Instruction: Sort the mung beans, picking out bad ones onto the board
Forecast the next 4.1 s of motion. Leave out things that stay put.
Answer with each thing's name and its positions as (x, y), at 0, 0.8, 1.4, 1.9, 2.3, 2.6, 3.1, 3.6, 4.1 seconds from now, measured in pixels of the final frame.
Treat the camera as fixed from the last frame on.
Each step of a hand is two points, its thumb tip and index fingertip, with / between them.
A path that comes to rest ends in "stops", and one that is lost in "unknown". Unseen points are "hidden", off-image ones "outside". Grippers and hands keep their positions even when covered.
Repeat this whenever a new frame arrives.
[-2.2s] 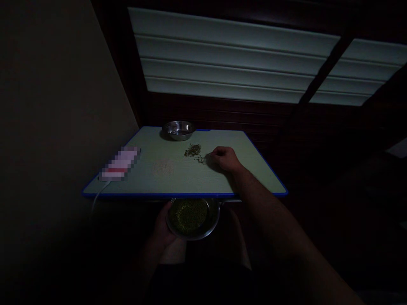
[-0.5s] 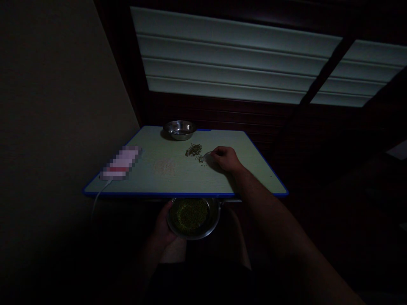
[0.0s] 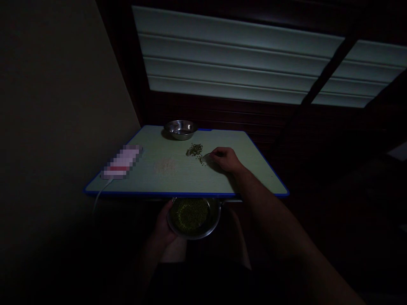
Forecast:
clear plastic protractor: (209, 158) (208, 160) (200, 169) (192, 182) (187, 186) (187, 175) (211, 147) (211, 149) (203, 165)
right hand: (210, 155)/(210, 157) (208, 158)/(208, 159) (203, 169)/(206, 169) (195, 184)/(198, 184) (193, 188)/(196, 189) (194, 178)/(198, 178) (214, 150)/(217, 150) (216, 152)/(217, 150) (207, 170)/(207, 160)

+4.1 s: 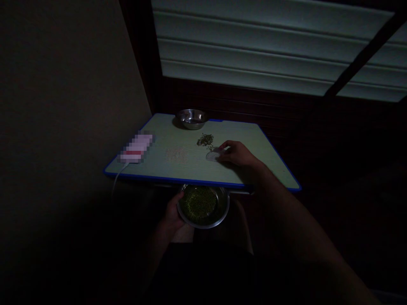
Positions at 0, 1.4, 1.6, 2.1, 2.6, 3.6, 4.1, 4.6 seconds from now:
right hand: (218, 160)/(218, 151) (197, 205)/(194, 204) (196, 204)/(195, 205) (197, 205)/(194, 205) (196, 202)/(194, 202) (215, 156)/(219, 152) (220, 166)/(222, 163) (222, 170)/(222, 162)

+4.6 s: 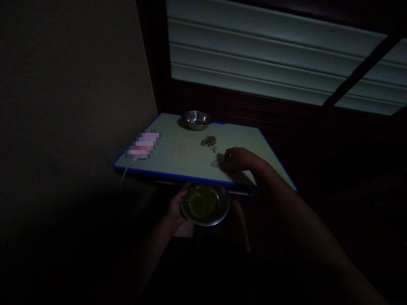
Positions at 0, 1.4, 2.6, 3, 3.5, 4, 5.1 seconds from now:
clear plastic protractor: (221, 163) (228, 144) (226, 143) stops
right hand: (225, 170)/(225, 162) (230, 138)/(232, 140) (230, 145)/(229, 144) stops

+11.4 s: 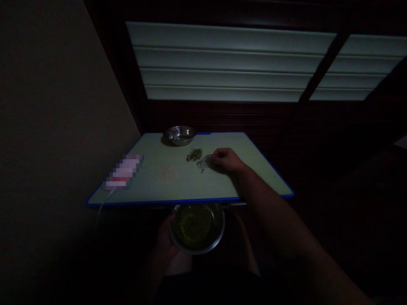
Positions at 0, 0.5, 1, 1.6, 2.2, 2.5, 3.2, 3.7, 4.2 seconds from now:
clear plastic protractor: (207, 161) (206, 165) (202, 174) (196, 189) (193, 179) (210, 149) (210, 161) (205, 164) (188, 167)
right hand: (210, 160)/(213, 160) (211, 164)/(214, 164) (207, 177)/(211, 173) (202, 191)/(205, 188) (202, 182)/(204, 179) (215, 152)/(216, 150) (214, 161)/(216, 161) (208, 168)/(210, 166) (190, 170)/(193, 170)

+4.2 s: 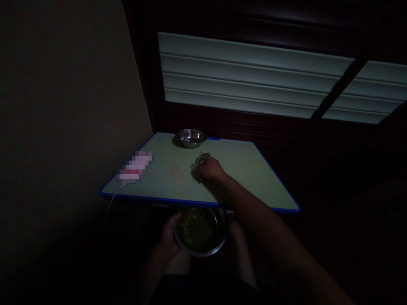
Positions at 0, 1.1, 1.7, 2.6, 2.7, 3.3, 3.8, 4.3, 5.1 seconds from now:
clear plastic protractor: (196, 169) (201, 169) (196, 163) (190, 169) (191, 167) (218, 155) (218, 157) (217, 160) (218, 161)
right hand: (198, 173)/(200, 173) (200, 170)/(202, 172) (198, 167)/(198, 171) (190, 170)/(192, 173) (192, 168)/(193, 171) (221, 160)/(223, 155) (223, 158)/(223, 159) stops

